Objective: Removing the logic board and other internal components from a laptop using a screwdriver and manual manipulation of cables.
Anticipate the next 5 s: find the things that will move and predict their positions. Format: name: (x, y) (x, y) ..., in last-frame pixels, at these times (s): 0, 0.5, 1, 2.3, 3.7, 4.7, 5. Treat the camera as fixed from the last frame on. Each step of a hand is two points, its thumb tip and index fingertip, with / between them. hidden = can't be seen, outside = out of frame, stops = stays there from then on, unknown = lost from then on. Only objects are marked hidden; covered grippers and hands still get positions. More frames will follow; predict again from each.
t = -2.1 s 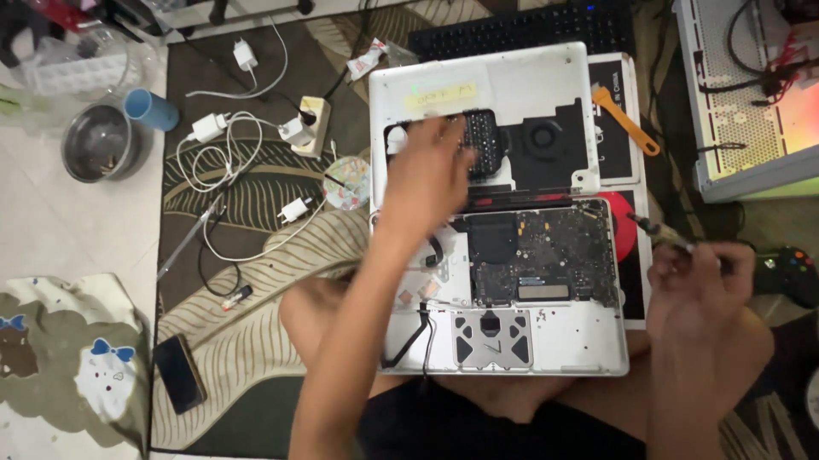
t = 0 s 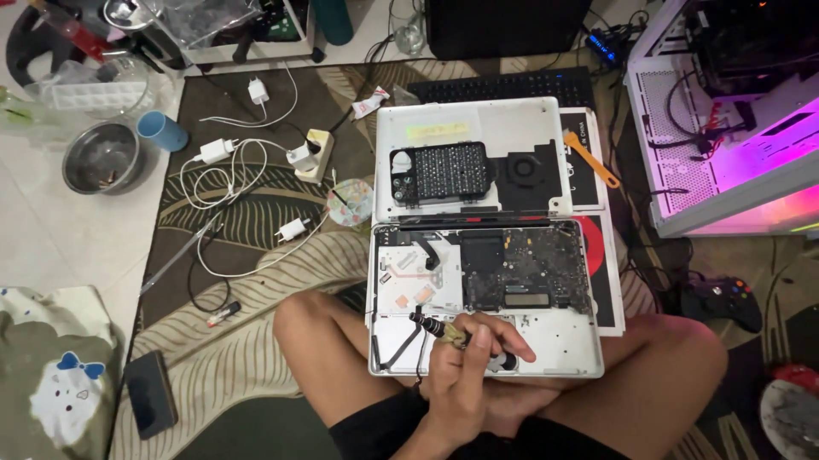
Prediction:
precision screwdriver with yellowish taped band: (463, 340) (477, 330) (569, 300) (592, 289) (586, 286) (593, 292) (597, 296)
left hand: (484, 335)/(505, 350) (500, 326)/(518, 323) (520, 319)/(515, 278) (451, 214)/(450, 190) (465, 184)/(462, 177) (400, 198)/(401, 188) (403, 212)/(403, 200)

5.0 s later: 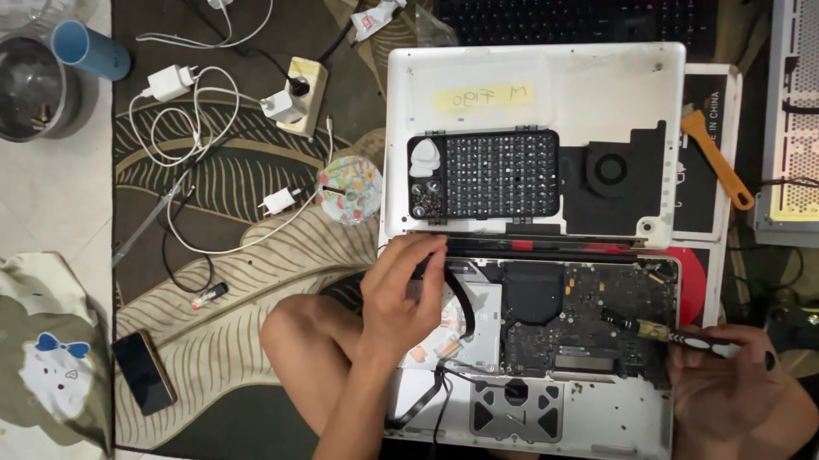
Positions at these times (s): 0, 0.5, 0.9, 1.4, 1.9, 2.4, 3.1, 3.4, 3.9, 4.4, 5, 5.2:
precision screwdriver with yellowish taped band: (676, 337) (676, 336) (675, 335) (675, 335) (674, 336) (671, 334) (668, 331) (680, 342) (673, 329) (669, 310) (694, 421) (687, 420)
left hand: (442, 256)/(444, 241) (446, 251)/(452, 240) (449, 252)/(457, 240) (448, 251)/(456, 239) (449, 250)/(455, 240) (449, 250)/(455, 240) (428, 218)/(426, 194) (438, 190)/(438, 165) (441, 173)/(444, 171) (428, 167)/(435, 141) (565, 438)/(572, 438) (567, 451)/(573, 446)
right hand: (756, 345)/(724, 339) (751, 347)/(723, 334) (748, 347)/(719, 335) (751, 347)/(720, 333) (753, 345)/(724, 338) (750, 342)/(717, 335) (746, 338)/(715, 331) (728, 352)/(719, 344) (741, 338)/(721, 333) (738, 317)/(710, 306) outside/(756, 425) outside/(747, 423)

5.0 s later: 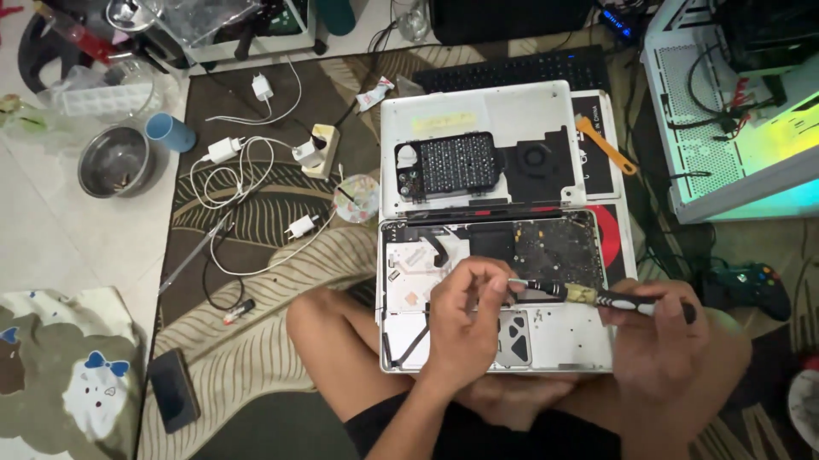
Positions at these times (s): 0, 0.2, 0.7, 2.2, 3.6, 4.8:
precision screwdriver with yellowish taped band: (607, 299) (607, 306) (586, 320) (658, 268) (570, 196) (564, 192)
small metal screwdriver bit: (517, 281) (519, 292) (510, 298) (573, 263) hidden hidden
left hand: (503, 282)/(508, 283) (505, 290)/(510, 290) (499, 298)/(502, 300) (518, 310)/(521, 292) (544, 237)/(536, 215) (541, 236)/(537, 211)
right hand: (672, 304)/(645, 291) (672, 312)/(645, 298) (638, 333)/(621, 319) (668, 262)/(715, 247) (573, 201)/(574, 180) (559, 186)/(578, 187)

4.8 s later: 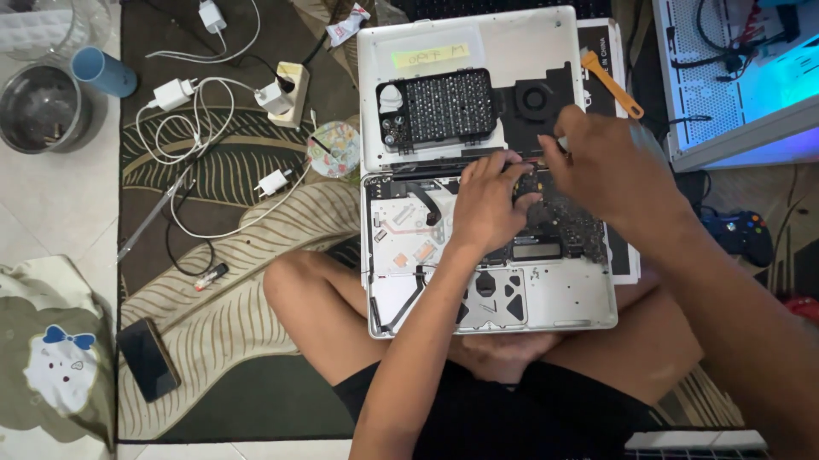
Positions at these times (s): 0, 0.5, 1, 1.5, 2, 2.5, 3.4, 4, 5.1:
precision screwdriver with yellowish taped band: (558, 148) (552, 153) (558, 150) (551, 154) (561, 149) (572, 142) (554, 152) (557, 153) (583, 146)
right hand: (553, 141)/(574, 141) (550, 152)/(560, 137) (565, 163)/(561, 136) (548, 148)/(564, 138) (567, 162)/(562, 141) (564, 138)/(581, 125) (562, 156)/(558, 145) (542, 155)/(563, 133) (597, 154)/(602, 119)

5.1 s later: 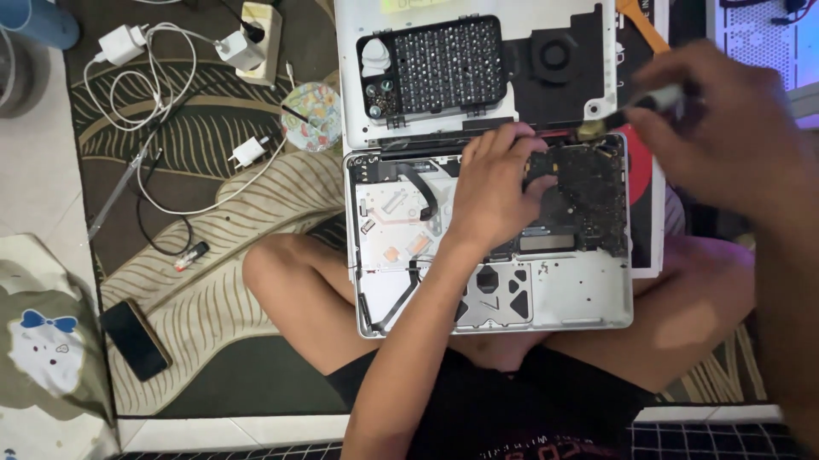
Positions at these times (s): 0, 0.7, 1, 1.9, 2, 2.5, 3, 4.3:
precision screwdriver with yellowish taped band: (630, 112) (660, 242) (642, 265) (675, 205) (677, 207) (683, 237) (677, 238) (685, 255)
left hand: (547, 182)/(541, 152) (677, 303)/(704, 285) (695, 361)/(715, 341) (378, 101)/(376, 85) (384, 87)/(382, 67) (390, 73)/(391, 51) (390, 77)/(398, 65) (393, 69)/(403, 51)
right hand: (647, 123)/(659, 78) (675, 230)/(656, 213) (648, 239)/(628, 234) (717, 199)/(701, 216) (720, 206)/(701, 223) (693, 268)/(706, 238) (722, 242)/(701, 248) (713, 274)/(713, 260)

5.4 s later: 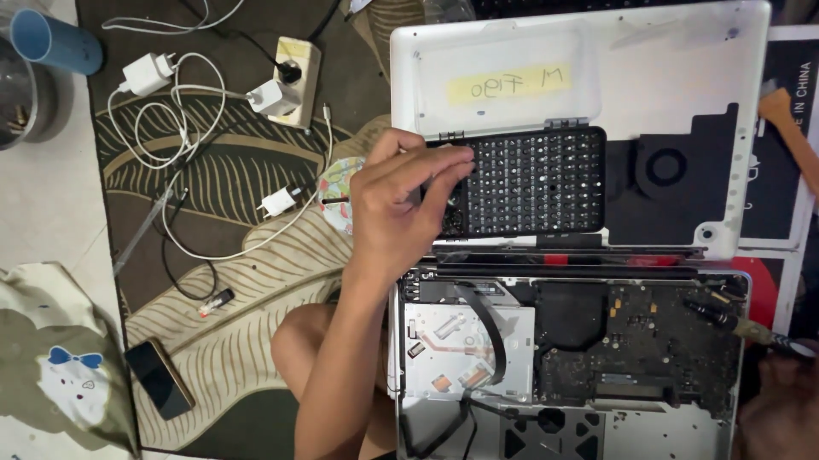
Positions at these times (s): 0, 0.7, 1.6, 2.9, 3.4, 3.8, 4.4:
precision screwdriver with yellowish taped band: (768, 337) (762, 341) (750, 335) (747, 332) (752, 325) (760, 326) (757, 403)
left hand: (462, 173)/(471, 153) (460, 171)/(469, 154) (458, 193)/(484, 163) (510, 240)/(507, 231) (521, 225)/(518, 222) (521, 220)/(514, 212) outside/(648, 454)
right hand: (802, 373)/(805, 349) (805, 385)/(792, 378) (775, 368)/(789, 346) (805, 353)/(783, 344) (806, 335)/(811, 343) (813, 333)/outside (818, 431)/outside

